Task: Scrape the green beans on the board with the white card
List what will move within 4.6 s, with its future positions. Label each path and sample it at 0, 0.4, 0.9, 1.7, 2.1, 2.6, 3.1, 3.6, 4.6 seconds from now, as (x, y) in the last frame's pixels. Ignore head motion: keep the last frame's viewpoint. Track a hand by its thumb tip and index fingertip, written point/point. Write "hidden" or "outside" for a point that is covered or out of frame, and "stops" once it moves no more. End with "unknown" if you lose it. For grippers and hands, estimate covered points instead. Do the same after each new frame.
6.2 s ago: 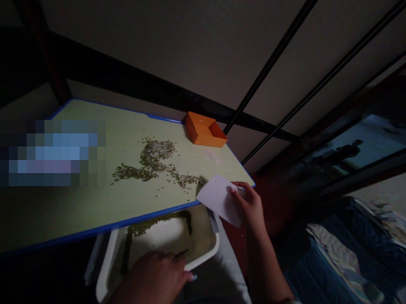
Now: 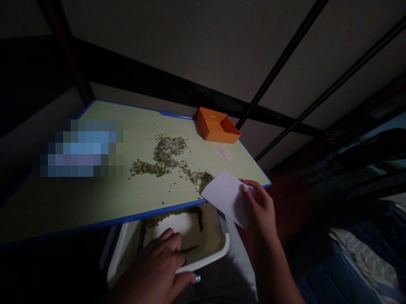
white scraper card: (226, 197) (230, 194) (229, 190) (225, 193) (226, 191) (225, 192) (222, 190) (222, 192) (219, 193)
right hand: (243, 186)/(240, 185) (245, 184)/(243, 183) (245, 181)/(242, 179) (241, 182)/(238, 181) (240, 180)/(238, 179) (241, 181)/(239, 180) (237, 178)/(234, 177) (236, 181)/(235, 179) (234, 182)/(233, 181)

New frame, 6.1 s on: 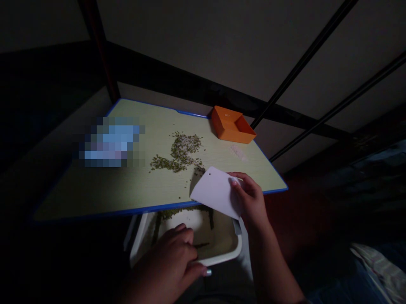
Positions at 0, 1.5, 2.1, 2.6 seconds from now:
white scraper card: (216, 192) (204, 181) (201, 186) (204, 188)
right hand: (231, 181)/(229, 178) (220, 172)/(216, 168) (215, 173)/(210, 170) (218, 176)/(214, 172)

